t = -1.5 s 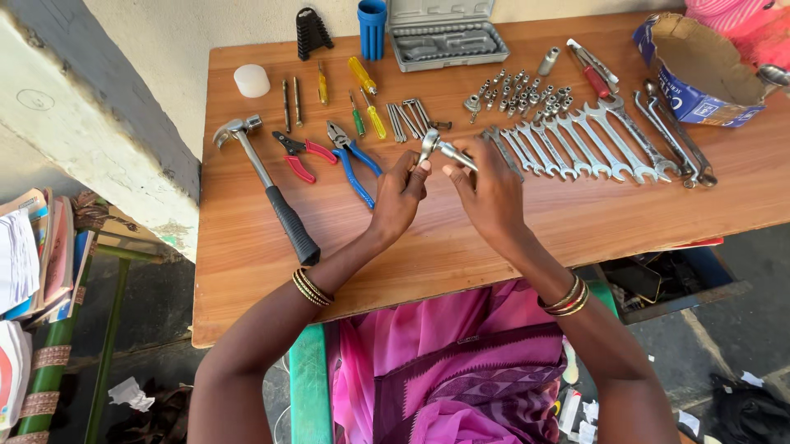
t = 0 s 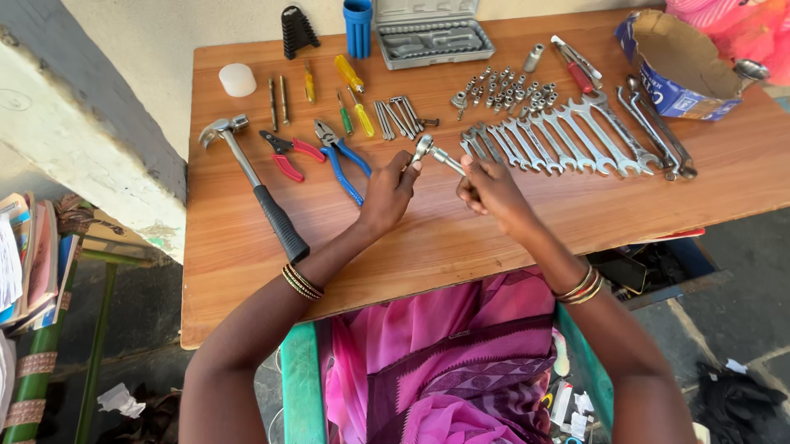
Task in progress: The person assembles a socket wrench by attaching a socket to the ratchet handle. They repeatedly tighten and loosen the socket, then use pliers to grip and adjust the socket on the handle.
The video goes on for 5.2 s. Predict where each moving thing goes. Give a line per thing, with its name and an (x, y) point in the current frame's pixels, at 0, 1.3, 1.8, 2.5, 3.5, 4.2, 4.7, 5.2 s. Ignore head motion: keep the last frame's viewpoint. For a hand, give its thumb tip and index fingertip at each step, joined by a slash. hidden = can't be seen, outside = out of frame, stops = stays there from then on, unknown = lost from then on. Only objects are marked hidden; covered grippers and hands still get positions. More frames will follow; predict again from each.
chrome ratchet handle: (420, 153) (414, 146) (407, 132) (432, 156) (434, 164) (435, 166) (435, 170) (422, 169)
chrome socket extension bar: (452, 163) (444, 152) (444, 169) (461, 168) (465, 173) (462, 172) (458, 179) (446, 188)
left hand: (418, 163)/(413, 171) (414, 156)/(408, 159) (405, 145)/(399, 152) (431, 169)/(422, 163) (433, 180)/(424, 173) (432, 181)/(423, 176) (432, 184)/(421, 180) (430, 174)/(430, 160)
right hand: (463, 158)/(465, 181) (446, 159)/(459, 161) (452, 170)/(442, 187) (466, 173)/(454, 174) (466, 175)/(468, 171) (462, 176)/(470, 168) (458, 184)/(455, 183) (443, 190)/(451, 177)

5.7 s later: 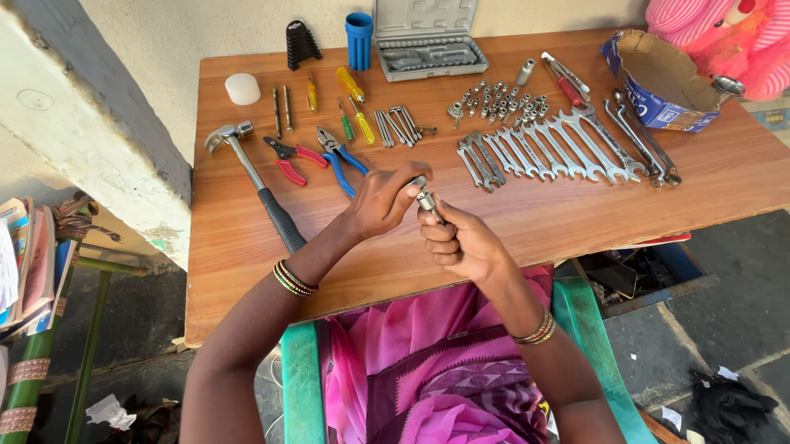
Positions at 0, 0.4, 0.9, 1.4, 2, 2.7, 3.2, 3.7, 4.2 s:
chrome ratchet handle: (416, 184) (400, 155) (410, 162) (412, 160) (422, 168) (423, 182) (420, 183) (432, 177) (425, 178)
chrome socket extension bar: (431, 207) (420, 182) (427, 194) (414, 193) (445, 192) (445, 202) (438, 207) (442, 204) (446, 204)
left hand: (420, 185)/(426, 173) (401, 153)/(410, 145) (413, 167)/(415, 154) (413, 157)/(417, 147) (422, 170)/(425, 162) (431, 188)/(430, 164) (425, 194)/(430, 169) (435, 187)/(436, 161) (439, 189)/(432, 161)
right hand: (437, 195)/(422, 205) (410, 191)/(425, 168) (431, 178)/(417, 179) (422, 200)/(428, 195) (455, 201)/(454, 192) (452, 211)/(453, 199) (451, 217)/(445, 213) (451, 208)/(453, 210) (451, 210)/(446, 206)

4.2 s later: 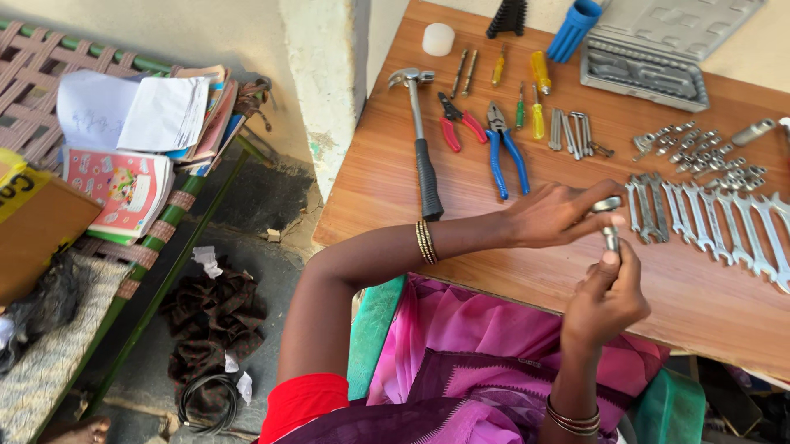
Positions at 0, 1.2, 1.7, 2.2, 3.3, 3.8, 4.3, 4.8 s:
chrome ratchet handle: (602, 206) (603, 216) (602, 210) (604, 220) (593, 197) (603, 191) (592, 219) (606, 220)
chrome socket extension bar: (612, 243) (609, 257) (623, 259) (610, 258) (611, 239) (617, 228) (618, 243) (625, 263)
left hand: (613, 225)/(620, 193) (609, 250)/(632, 208) (614, 232)/(623, 205) (611, 230)/(626, 211) (603, 206)/(613, 186) (602, 201)/(615, 184) (598, 245)/(605, 202) (602, 247)/(611, 208)
right hand: (617, 253)/(609, 245) (629, 263)/(602, 273) (612, 259)/(634, 253) (633, 263)/(602, 265) (638, 249)/(613, 250) (634, 245)/(612, 249) (640, 257)/(609, 250) (621, 262)/(632, 257)

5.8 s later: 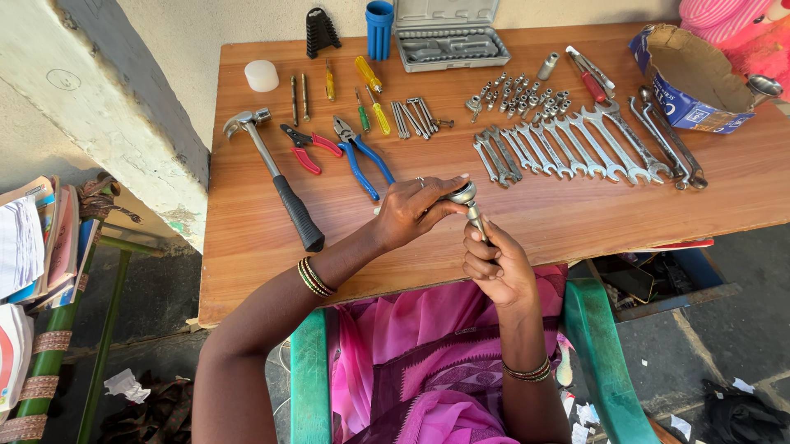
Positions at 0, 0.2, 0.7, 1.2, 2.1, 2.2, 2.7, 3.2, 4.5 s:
chrome ratchet handle: (458, 194) (457, 193) (454, 192) (451, 186) (451, 193) (452, 193) (447, 193) (411, 171) (422, 160)
chrome socket extension bar: (478, 223) (477, 223) (476, 223) (470, 213) (472, 213) (473, 213) (470, 215) (435, 188) (450, 187)
left hand: (463, 213)/(464, 176) (462, 213)/(463, 177) (460, 207)/(460, 175) (459, 198)/(454, 170) (463, 204)/(455, 180) (463, 205)/(456, 179) (458, 199)/(462, 180) (422, 173)/(426, 164) (422, 164)/(434, 148)
right hand: (489, 217)/(480, 238) (489, 218)/(479, 238) (489, 215)/(469, 235) (468, 214)/(470, 209) (467, 215)/(473, 214) (468, 215)/(474, 212) (464, 214)/(472, 211) (437, 194)/(443, 192) (444, 194)/(451, 172)

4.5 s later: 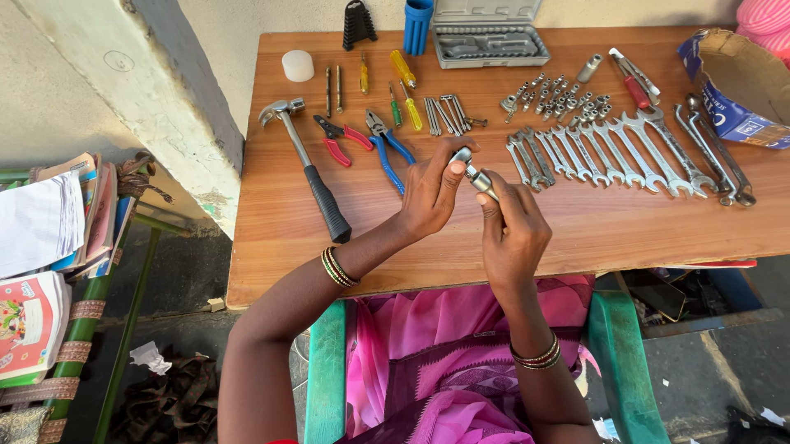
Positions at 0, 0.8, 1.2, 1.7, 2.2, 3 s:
chrome ratchet handle: (459, 157) (460, 170) (460, 169) (482, 173) (480, 172) (473, 163)
chrome socket extension bar: (485, 186) (476, 187) (481, 189) (508, 192) (501, 191) (490, 178)
left hand: (460, 161)/(471, 145) (467, 182)/(469, 153) (463, 174)/(467, 146) (482, 182)/(496, 160) (479, 179)/(491, 158) (476, 174)/(482, 146)
right hand: (479, 192)/(488, 171) (473, 192)/(485, 173) (478, 195)/(486, 178) (502, 192)/(514, 178) (492, 193)/(510, 176) (488, 182)/(500, 162)

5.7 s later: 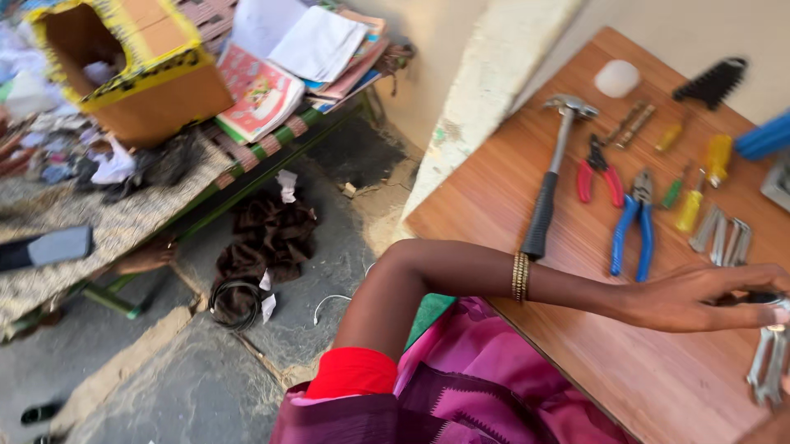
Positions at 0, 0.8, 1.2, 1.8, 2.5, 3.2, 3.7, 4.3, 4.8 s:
chrome ratchet handle: (759, 298) (748, 326) (738, 319) (722, 342) (711, 327) (708, 331) (664, 321) (667, 285) (730, 337)
chrome socket extension bar: hidden (767, 373) (759, 358) (718, 373) (755, 404) (740, 378) (706, 391) outside (772, 399)
left hand: (773, 325)/(785, 308) (760, 349)/(774, 340) (751, 346)/(763, 332) (730, 355)/(743, 342) (725, 346)/(715, 324) (726, 351)/(710, 323) (666, 340)/(672, 314) (653, 342)/(667, 327) (736, 344)/(743, 339)

